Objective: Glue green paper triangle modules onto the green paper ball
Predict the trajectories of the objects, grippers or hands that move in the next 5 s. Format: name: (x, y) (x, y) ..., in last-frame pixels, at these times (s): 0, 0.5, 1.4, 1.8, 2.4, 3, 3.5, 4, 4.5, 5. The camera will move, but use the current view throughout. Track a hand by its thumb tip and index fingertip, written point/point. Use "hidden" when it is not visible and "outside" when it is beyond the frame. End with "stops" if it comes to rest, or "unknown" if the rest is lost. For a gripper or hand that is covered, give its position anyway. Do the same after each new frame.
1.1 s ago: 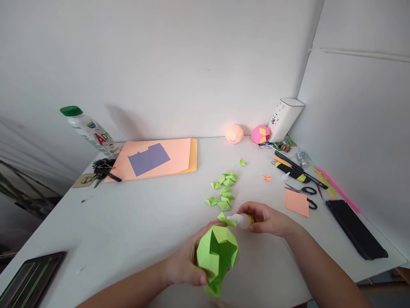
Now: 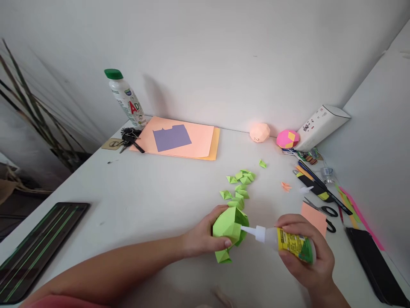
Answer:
green paper ball: (231, 229) (231, 230) (231, 229) (230, 230) (231, 230) (229, 229) (230, 229) (230, 230) (232, 237) (232, 238)
glue bottle with yellow label: (287, 242) (281, 247) (282, 251) (282, 251) (280, 238) (280, 226) (280, 235) (281, 234) (275, 202) (281, 193)
right hand: (284, 245)/(287, 232) (277, 251)/(280, 239) (280, 257)/(280, 248) (280, 256)/(280, 245) (278, 242)/(278, 232) (280, 228)/(280, 220) (280, 236)/(280, 227) (283, 235)/(281, 225) (271, 207)/(280, 209) (275, 196)/(284, 200)

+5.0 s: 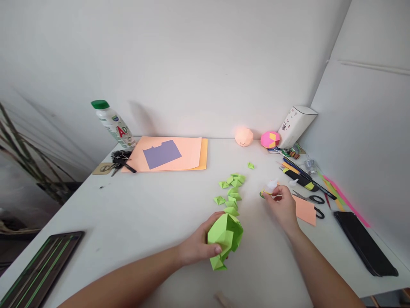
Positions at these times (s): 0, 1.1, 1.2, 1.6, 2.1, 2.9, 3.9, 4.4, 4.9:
green paper ball: (225, 238) (226, 238) (225, 234) (222, 223) (228, 224) (229, 226) (232, 253) (227, 239) (224, 234)
green paper triangle module: (231, 210) (231, 210) (231, 210) hidden hidden hidden (235, 219) (247, 216) (239, 232)
left hand: (221, 250)/(232, 216) (217, 243)/(233, 220) (218, 239)/(231, 217) (218, 234)/(223, 207) (223, 238)/(228, 209) (225, 242)/(232, 211) (221, 293)/(239, 225) (224, 267)/(232, 216) (221, 252)/(221, 208)
right hand: (264, 192)/(273, 195) (242, 216)/(240, 213) (247, 216)/(245, 217) (228, 243)/(226, 240) (235, 235)/(236, 246) (237, 234)/(237, 246) (239, 220)/(238, 221) (251, 217)/(250, 222) (243, 228)/(242, 233)

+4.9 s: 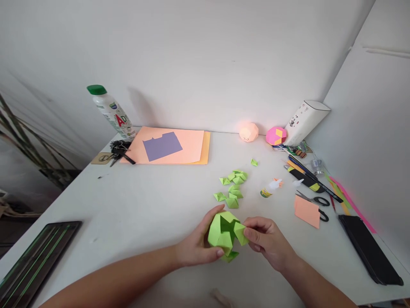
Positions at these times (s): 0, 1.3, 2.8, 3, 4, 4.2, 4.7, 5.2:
green paper triangle module: (240, 233) (238, 235) (233, 239) stops
left hand: (220, 252)/(222, 206) (224, 254)/(225, 208) (224, 242)/(230, 213) (224, 241)/(229, 214) (224, 247)/(227, 212) stops
right hand: (244, 228)/(243, 233) (244, 233)/(242, 237) (239, 236)/(240, 245) (237, 237)/(240, 246) (236, 238)/(240, 244) (237, 238)/(241, 245) (233, 242)/(238, 251) (232, 243)/(236, 252)

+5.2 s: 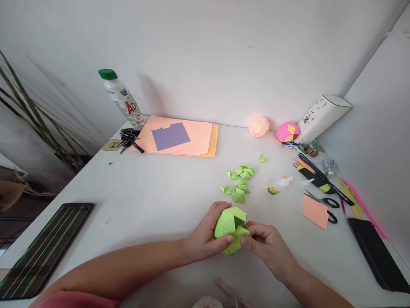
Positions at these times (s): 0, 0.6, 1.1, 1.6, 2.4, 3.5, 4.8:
green paper ball: (231, 229) (232, 229) (233, 230) (239, 211) (234, 210) (235, 215) (237, 213)
glue bottle with yellow label: (278, 186) (278, 186) (278, 186) (278, 186) (278, 186) (290, 228) (264, 261)
green paper triangle module: (243, 233) (244, 234) (243, 231) (250, 219) hidden hidden hidden
left hand: (232, 238)/(233, 206) (230, 248)/(232, 203) (237, 265)/(237, 207) (232, 247)/(235, 248) (230, 219)/(233, 220) (230, 222)/(232, 226) (231, 224)/(225, 225)
right hand: (239, 238)/(243, 246) (239, 238)/(241, 246) (242, 230)/(248, 245) (246, 224)/(244, 226) (246, 234)/(239, 241) (283, 235)/(287, 217) (258, 260)/(259, 246)

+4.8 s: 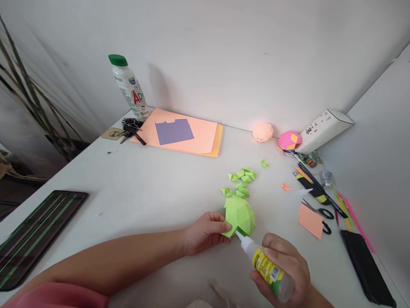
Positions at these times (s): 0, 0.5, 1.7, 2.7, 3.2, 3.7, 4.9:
glue bottle with yellow label: (267, 268) (261, 274) (261, 275) (259, 277) (260, 276) (254, 281) (262, 276)
right hand: (259, 266)/(264, 252) (256, 275)/(258, 263) (255, 276)/(258, 264) (255, 279)/(258, 270) (253, 279)/(257, 269) (254, 282)/(256, 273) (256, 275)/(260, 264)

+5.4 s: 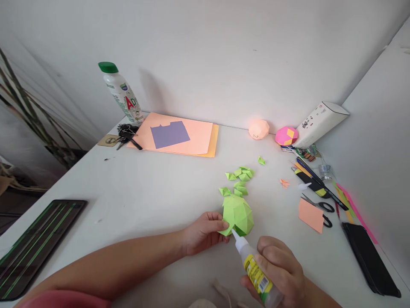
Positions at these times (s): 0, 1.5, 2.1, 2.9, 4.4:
glue bottle with yellow label: (257, 272) (258, 274) (257, 274) (255, 274) (271, 269)
right hand: (251, 276)/(253, 263) (253, 272)/(254, 267) (254, 273)/(254, 270) (251, 274)/(252, 272) (264, 272)/(270, 258)

